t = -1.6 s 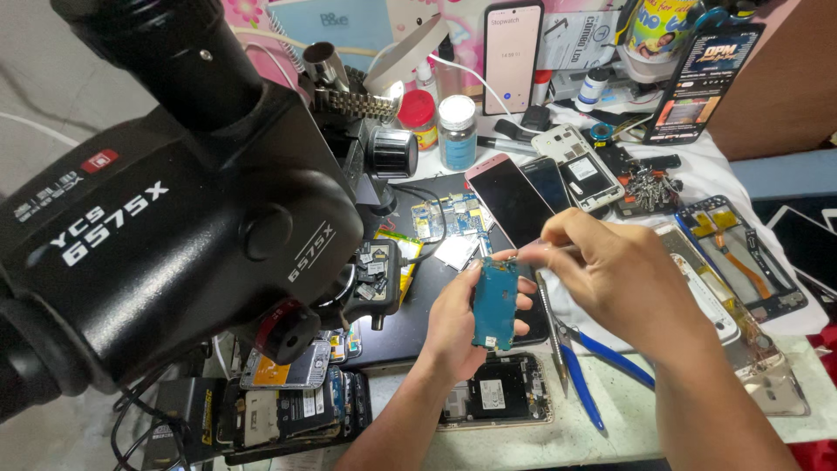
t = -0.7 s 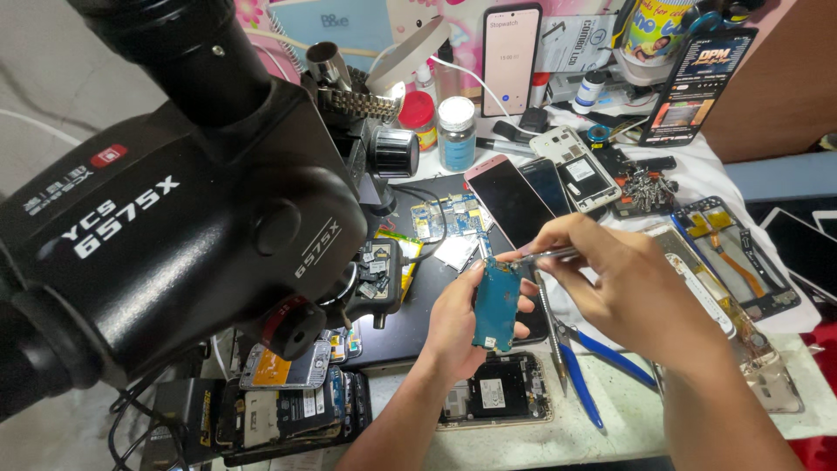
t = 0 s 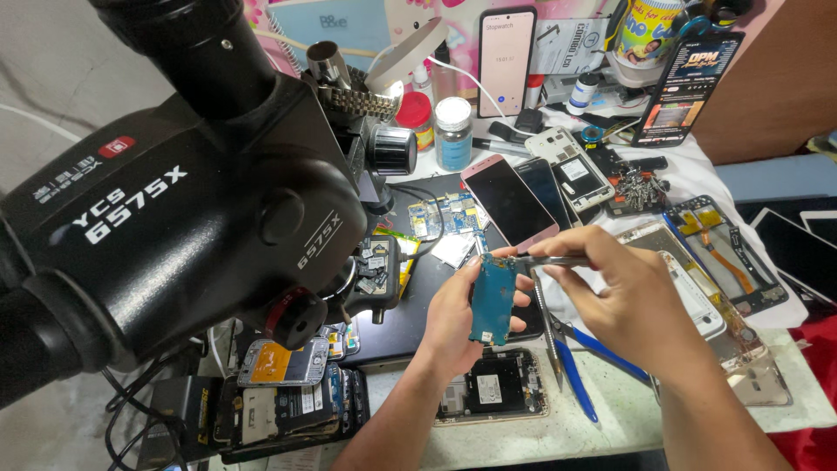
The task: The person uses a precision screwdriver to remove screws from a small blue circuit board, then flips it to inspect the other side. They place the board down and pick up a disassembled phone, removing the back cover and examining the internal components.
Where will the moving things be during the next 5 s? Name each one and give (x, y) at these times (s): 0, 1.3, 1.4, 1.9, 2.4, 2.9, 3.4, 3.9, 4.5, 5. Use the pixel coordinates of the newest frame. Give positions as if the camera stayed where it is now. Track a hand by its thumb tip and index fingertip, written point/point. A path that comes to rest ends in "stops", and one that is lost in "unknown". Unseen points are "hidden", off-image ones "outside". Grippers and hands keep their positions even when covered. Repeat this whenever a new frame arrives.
small blue circuit board: (493, 300) (478, 275) (478, 275) (480, 284) (488, 294) (490, 295) stops
precision screwdriver with red cap: (568, 260) (585, 274) (585, 275) (597, 266) (543, 276) stops
left hand: (473, 257)/(515, 252) (513, 279)/(492, 236) (512, 280)/(494, 238) (490, 272)/(481, 226) (491, 276)/(499, 241) (495, 277)/(501, 243) (501, 280)/(506, 248) stops
right hand: (549, 269)/(550, 246) (575, 281)/(599, 264) (574, 282)/(596, 266) (592, 271)/(623, 255) (529, 285)/(549, 270) (521, 281)/(544, 266) (514, 302)/(532, 255) (530, 293)/(530, 270) (525, 292)/(538, 266) (531, 289)/(541, 269)

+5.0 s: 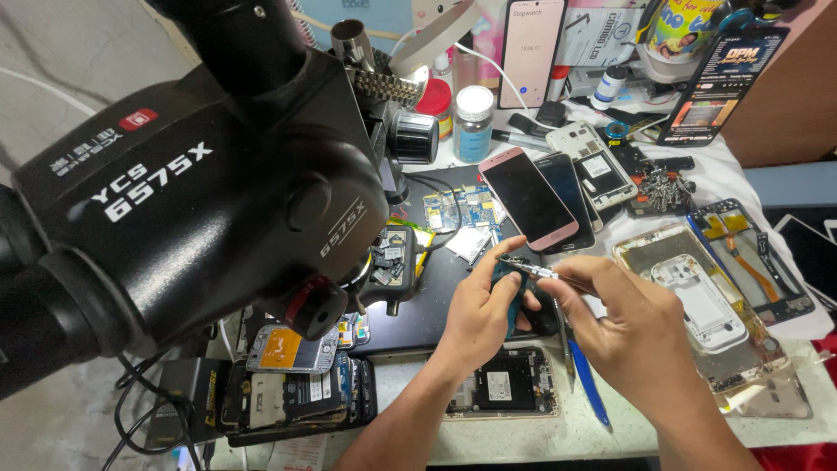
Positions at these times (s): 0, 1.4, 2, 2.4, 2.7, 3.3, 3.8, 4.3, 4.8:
small blue circuit board: (510, 290) (481, 278) (490, 273) (493, 287) (486, 278) stops
precision screwdriver with red cap: (562, 277) (591, 277) (592, 279) (598, 275) (582, 304) (565, 318) (565, 318) (538, 315) (556, 312)
left hand: (517, 276)/(525, 242) (510, 266)/(483, 218) (526, 280)/(506, 228) (468, 251)/(506, 231) (456, 245)/(497, 224) (450, 244)/(488, 219) (451, 244)/(486, 218) stops
right hand: (551, 285)/(563, 266) (589, 284)/(599, 274) (582, 281)/(591, 273) (592, 281)/(608, 271) (570, 311)/(582, 302) (557, 328)/(569, 317) (556, 327)/(566, 319) (553, 334)/(547, 321) (557, 317)/(555, 298)

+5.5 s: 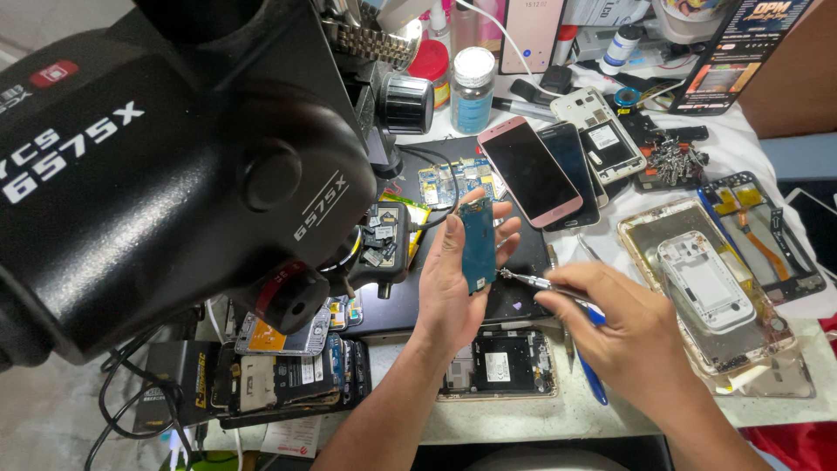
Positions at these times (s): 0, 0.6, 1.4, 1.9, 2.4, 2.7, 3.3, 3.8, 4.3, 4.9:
precision screwdriver with red cap: (558, 288) (561, 290) (605, 268) (605, 273) (602, 272) (572, 295) (555, 307) (541, 307) (540, 305) (552, 297)
left hand: (444, 220)/(480, 192) (449, 220)/(482, 192) (519, 249)/(505, 211) (526, 255)/(516, 214) (514, 247)/(516, 218) (443, 221)/(486, 195) (446, 219)/(484, 191) (448, 219)/(482, 192) (448, 222)/(484, 192) (455, 220)/(484, 190)
right hand: (547, 300)/(556, 275) (556, 302)/(551, 278) (605, 279)/(613, 260) (601, 273)/(604, 261) (597, 270)/(600, 262) (570, 307)/(571, 292) (548, 318)/(552, 301) (532, 318)/(539, 302) (542, 323)/(544, 307) (547, 310)/(553, 284)

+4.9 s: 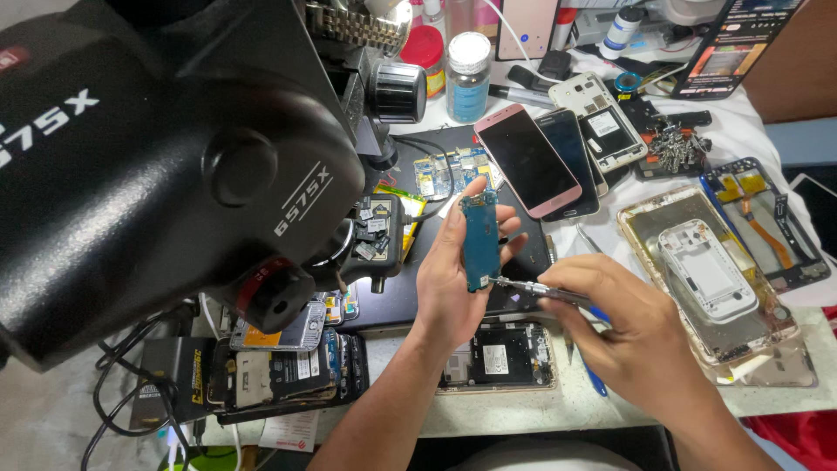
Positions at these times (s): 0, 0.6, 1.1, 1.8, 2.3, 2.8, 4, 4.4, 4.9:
small blue circuit board: (480, 241) (478, 237) (478, 237) (478, 243) (480, 238) (498, 249) (493, 250) stops
precision screwdriver with red cap: (551, 292) (549, 289) (551, 289) (595, 268) (603, 265) (607, 270) (533, 309) (534, 309) (522, 312)
left hand: (451, 213)/(480, 182) (446, 213)/(478, 180) (447, 211)/(477, 179) (509, 238)/(491, 193) (515, 247)/(499, 198) (534, 261)/(526, 214) (452, 215)/(502, 191) stops
right hand: (545, 305)/(551, 278) (544, 296)/(543, 274) (555, 306)/(545, 274) (591, 274)/(595, 257) (599, 270)/(603, 253) (594, 278)/(599, 262) (530, 321)/(535, 305) (532, 319)/(540, 302) (532, 333)/(532, 319)

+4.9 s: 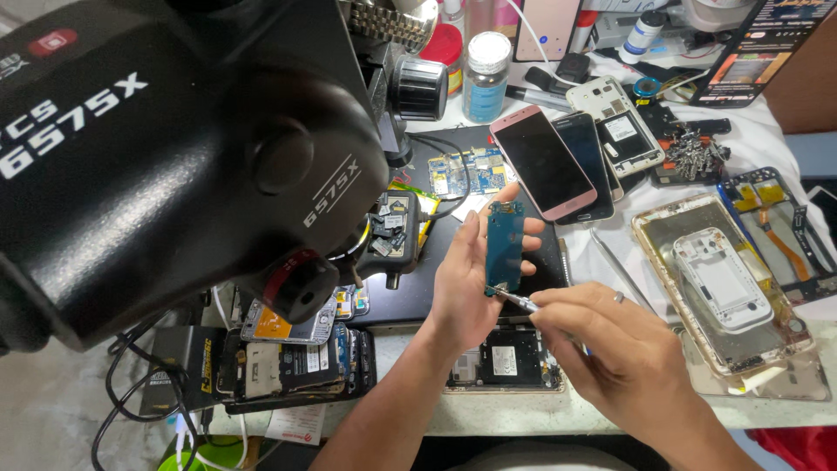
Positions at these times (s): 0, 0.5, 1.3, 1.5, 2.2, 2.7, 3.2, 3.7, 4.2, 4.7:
precision screwdriver with red cap: (538, 307) (537, 305) (553, 303) (551, 302) (549, 301) (549, 302) (577, 302) (616, 268) stops
left hand: (468, 211)/(513, 188) (472, 214)/(506, 184) (469, 213)/(509, 184) (468, 212)/(510, 184) (467, 210)/(509, 184) (468, 210)/(506, 183) (485, 214)/(510, 184) (521, 233)/(511, 194) (539, 251)/(533, 201) (546, 256)/(543, 213)
right hand: (547, 330)/(549, 315) (532, 336)/(541, 302) (541, 320)/(549, 291) (550, 324)/(543, 294) (553, 324)/(543, 295) (567, 326)/(548, 302) (577, 312)/(572, 300) (616, 280)/(625, 267) (614, 274)/(623, 262) (607, 274)/(616, 260)

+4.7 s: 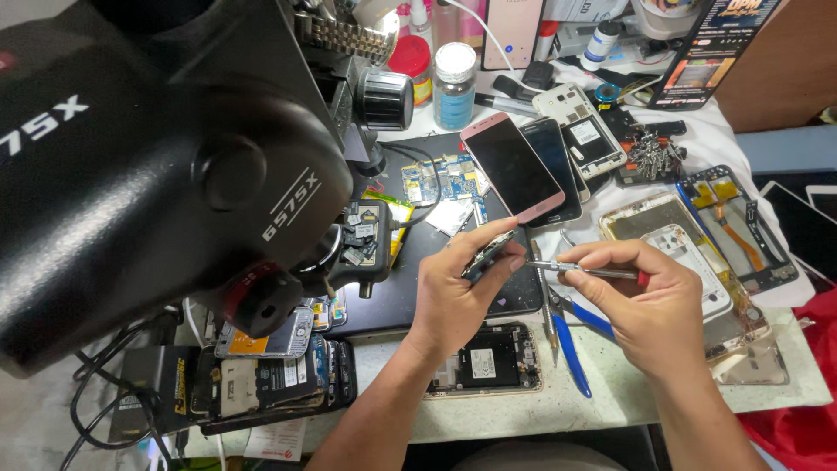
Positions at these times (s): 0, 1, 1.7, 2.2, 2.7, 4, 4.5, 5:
small blue circuit board: (487, 256) (464, 242) (472, 244) (497, 257) (531, 246) (495, 255) (495, 229) (487, 230)
precision screwdriver with red cap: (588, 270) (546, 277) (562, 286) stops
silver metal shield plate with blue patches: hidden hidden hidden (470, 236) (481, 248) (525, 253) (643, 214) (687, 257)
left hand: (517, 262)/(512, 221) (439, 215)/(468, 186) (446, 216)/(472, 188) (485, 235)/(479, 194) (466, 225)/(483, 197) (481, 239)/(510, 217) (467, 221)/(497, 212) (465, 216)/(480, 197)
right hand: (576, 277)/(583, 263) (525, 271)/(527, 259) (675, 256)/(687, 254) (525, 308)/(543, 269) (556, 269)/(547, 257) (532, 275)/(521, 266) (654, 255)/(656, 239) (710, 261)/(725, 254)

